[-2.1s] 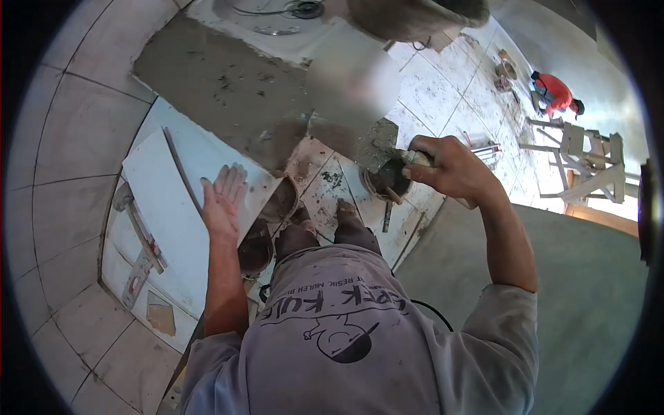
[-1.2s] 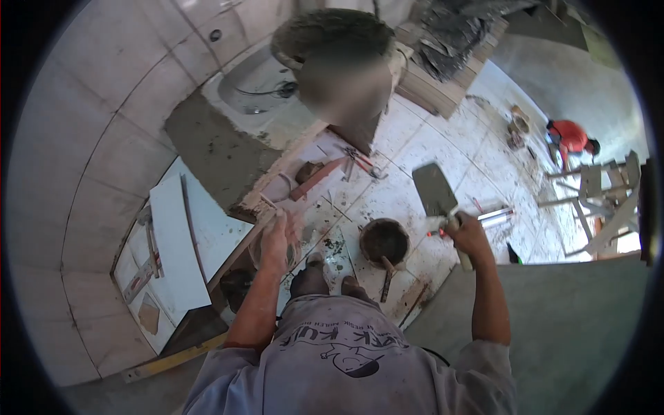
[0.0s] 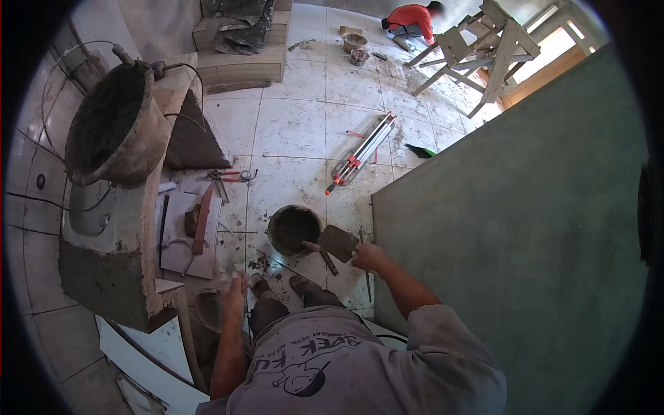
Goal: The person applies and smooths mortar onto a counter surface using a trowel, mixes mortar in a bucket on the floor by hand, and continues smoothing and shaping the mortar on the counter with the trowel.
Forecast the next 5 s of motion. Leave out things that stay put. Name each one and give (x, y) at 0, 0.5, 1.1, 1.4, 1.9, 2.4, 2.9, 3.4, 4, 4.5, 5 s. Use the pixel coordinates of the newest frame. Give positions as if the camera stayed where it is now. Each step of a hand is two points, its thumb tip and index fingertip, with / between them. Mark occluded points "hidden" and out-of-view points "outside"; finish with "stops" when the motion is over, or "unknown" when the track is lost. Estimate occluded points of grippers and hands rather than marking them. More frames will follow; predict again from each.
square-bladed trowel: (343, 246) (353, 266) (352, 255) (360, 266) (351, 255) (342, 254) (361, 260) (364, 282) (356, 300) stops
left hand: (233, 272)/(241, 271) (229, 304)/(237, 308) (248, 343)/(258, 347) (242, 331)/(248, 332) (286, 361)/(292, 360) (253, 351)/(261, 353) (242, 329)/(240, 330) (215, 303)/(221, 305) (212, 308)/(217, 310) stops
right hand: (355, 258)/(358, 253) (361, 277)/(363, 274) (361, 263)/(365, 262) (369, 275)/(372, 273) (363, 262)/(365, 258) (350, 262)/(355, 252) (365, 270)/(369, 269) (363, 295)/(367, 291) (355, 312)/(361, 314) stops

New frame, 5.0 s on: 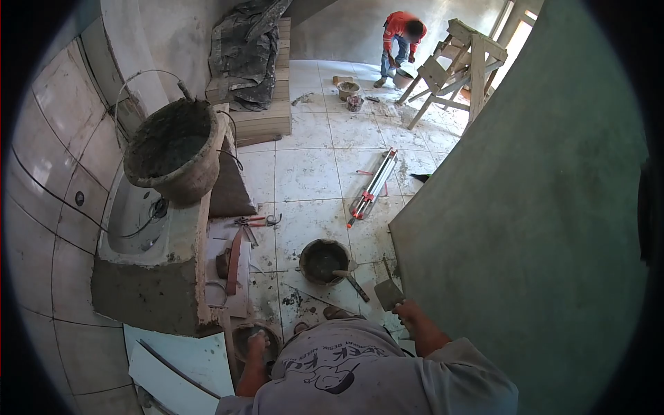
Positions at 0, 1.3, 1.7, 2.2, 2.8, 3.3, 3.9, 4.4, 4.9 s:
square-bladed trowel: (391, 298) (391, 298) (391, 299) (388, 294) (391, 303) (384, 289) (347, 245) (355, 290) (349, 293)
left hand: (260, 331)/(263, 334) (263, 332)/(265, 335) (264, 330)/(269, 336) (266, 337)/(268, 341) (269, 340)/(276, 345) (270, 332)/(275, 338) (270, 349)/(277, 352) (268, 355)/(275, 359) (259, 356)/(266, 361)
right hand: (393, 311)/(397, 309) (393, 310)/(396, 308) (396, 308)/(397, 310) (393, 304)/(398, 303) (396, 312)/(400, 311) (390, 299)/(394, 299) (354, 257)/(353, 257) (357, 303)/(362, 301) (350, 305)/(355, 303)

